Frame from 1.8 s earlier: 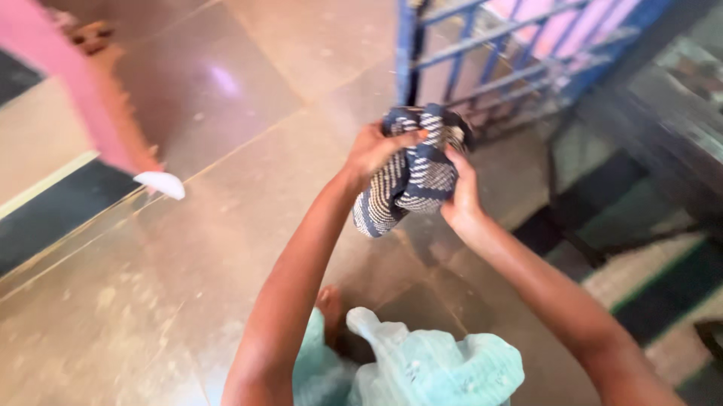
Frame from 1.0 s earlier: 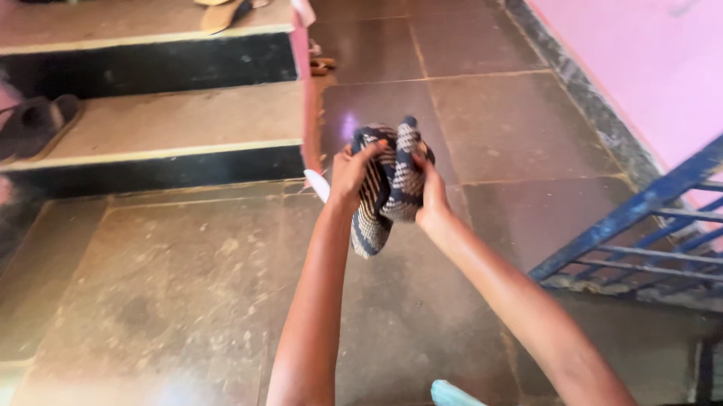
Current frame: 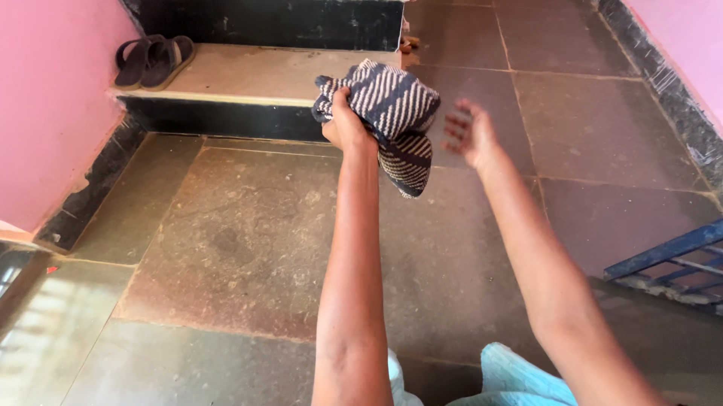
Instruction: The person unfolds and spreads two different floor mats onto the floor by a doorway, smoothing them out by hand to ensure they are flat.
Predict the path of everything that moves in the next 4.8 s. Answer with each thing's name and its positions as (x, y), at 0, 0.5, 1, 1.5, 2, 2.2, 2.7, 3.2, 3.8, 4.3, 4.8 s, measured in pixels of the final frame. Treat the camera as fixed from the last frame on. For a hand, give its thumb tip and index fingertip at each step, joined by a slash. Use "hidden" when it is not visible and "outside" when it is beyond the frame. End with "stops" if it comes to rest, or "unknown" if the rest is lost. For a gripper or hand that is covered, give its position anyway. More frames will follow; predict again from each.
black and beige striped floor mat: (390, 116) (355, 114) (298, 103) (189, 150) (27, 248) outside outside outside outside outside outside
left hand: (344, 89)/(351, 96) (297, 83)/(289, 93) (212, 92)/(238, 95) (89, 149)/(94, 157) outside outside outside outside outside outside outside
right hand: (459, 103)/(447, 106) (413, 89)/(362, 93) (331, 38)/(321, 46) (199, 79)/(193, 99) outside outside outside outside outside outside/(81, 397) outside/(95, 399)

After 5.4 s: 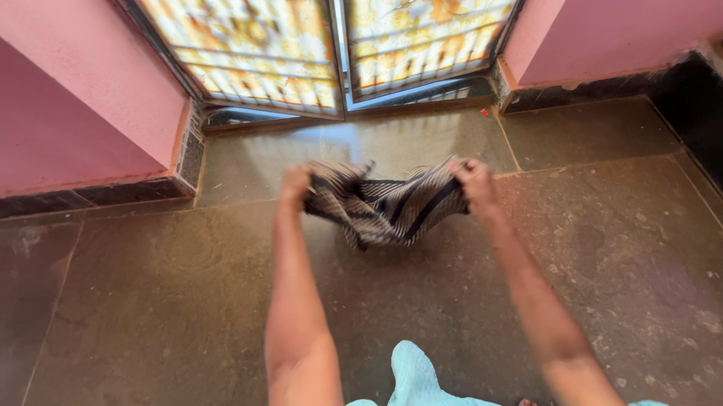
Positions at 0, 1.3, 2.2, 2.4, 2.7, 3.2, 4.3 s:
black and beige striped floor mat: (384, 206) (366, 183) (364, 179) (363, 179) (363, 178) (364, 176) (352, 175)
left hand: (314, 167)/(318, 174) (245, 227)/(218, 226) (311, 213)/(294, 198) (316, 212)/(298, 198) (300, 202)/(270, 202) (326, 197)/(302, 202) (306, 192)/(302, 176)
right hand: (453, 166)/(450, 166) (483, 197)/(497, 187) (385, 214)/(390, 186) (367, 215)/(373, 181) (360, 234)/(366, 198) (374, 221)/(366, 202) (377, 224)/(365, 201)

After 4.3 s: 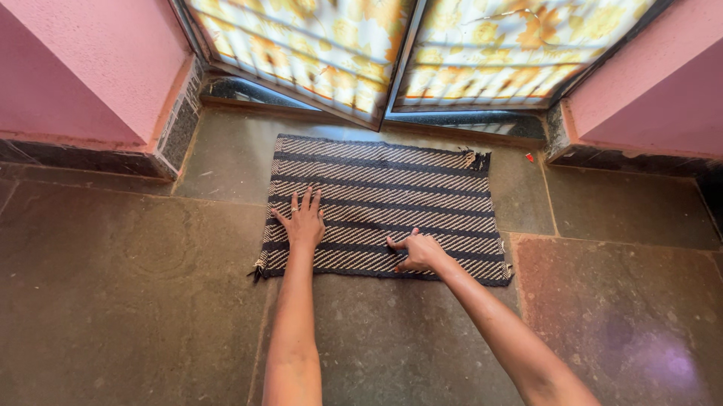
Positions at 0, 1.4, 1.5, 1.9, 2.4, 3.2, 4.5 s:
left hand: (319, 212)/(318, 190) (341, 205)/(320, 183) (342, 212)/(320, 189) (333, 222)/(311, 198) (338, 227)/(311, 206) (360, 258)/(344, 211) (360, 269)/(338, 206)
right hand: (398, 273)/(387, 239) (391, 275)/(386, 236) (391, 275)/(386, 237) (389, 279)/(386, 239) (390, 281)/(386, 239) (343, 238)/(358, 207) (378, 202)/(376, 142)

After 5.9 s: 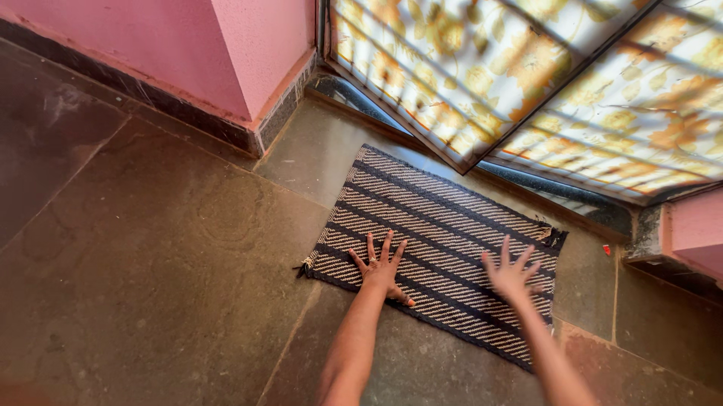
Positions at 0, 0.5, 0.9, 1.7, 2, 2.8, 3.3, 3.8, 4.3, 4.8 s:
black and beige striped floor mat: (438, 250) (438, 250) (438, 250) (447, 255) (448, 256) (450, 253) (454, 247) (455, 251) (456, 246) (452, 242)
left hand: (409, 309)/(404, 239) (413, 308)/(406, 240) (399, 305)/(390, 262) (399, 300)/(391, 270) (403, 276)/(397, 257) (411, 282)/(405, 254) (403, 273)/(399, 249) (408, 273)/(402, 254) (428, 287)/(425, 263) (428, 285)/(424, 259)
right hand: (482, 253)/(507, 236) (493, 302)/(523, 289) (487, 327)/(509, 308) (482, 335)/(498, 318) (478, 326)/(492, 304) (462, 298)/(479, 276) (479, 305)/(495, 284) (509, 313)/(532, 300) (449, 283)/(466, 262) (449, 269)/(463, 253)

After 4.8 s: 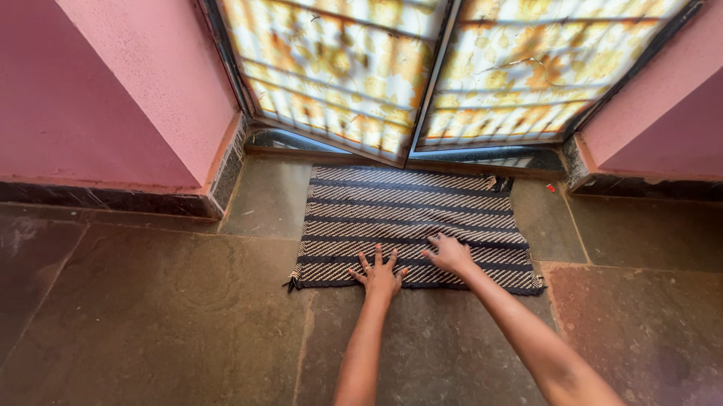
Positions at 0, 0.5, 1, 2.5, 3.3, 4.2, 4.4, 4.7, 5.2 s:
left hand: (406, 271)/(395, 251) (407, 277)/(393, 249) (408, 275)/(395, 247) (403, 285)/(394, 255) (394, 274)/(387, 249) (402, 292)/(382, 250) (401, 293)/(381, 250) (404, 291)/(380, 250) (405, 287)/(382, 250)
right hand: (421, 252)/(429, 234) (380, 244)/(388, 221) (427, 238)/(437, 217) (435, 272)/(443, 245) (418, 257)/(429, 228) (405, 230)/(419, 208) (421, 221)/(439, 198) (446, 240)/(467, 211) (443, 273)/(462, 240)

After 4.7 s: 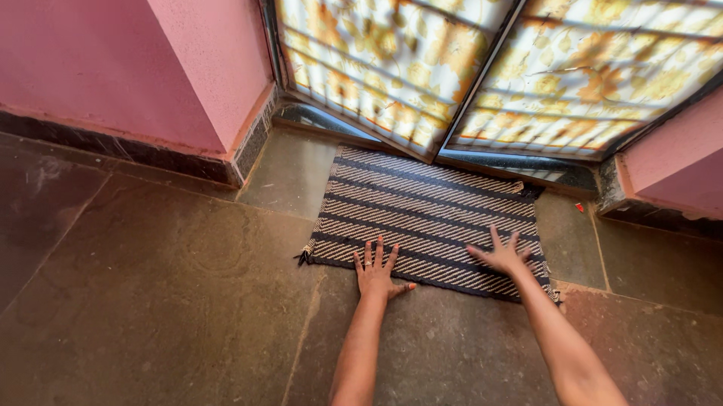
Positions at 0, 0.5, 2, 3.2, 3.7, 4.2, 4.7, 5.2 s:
left hand: (415, 288)/(396, 243) (417, 284)/(398, 243) (323, 249)/(311, 224) (491, 292)/(464, 233) stops
right hand: (465, 243)/(491, 217) (457, 276)/(481, 245) (458, 276)/(481, 246) (524, 208)/(533, 184) (519, 200)/(532, 172) (522, 199)/(527, 176) (549, 185)/(552, 177) (525, 198)/(547, 172)

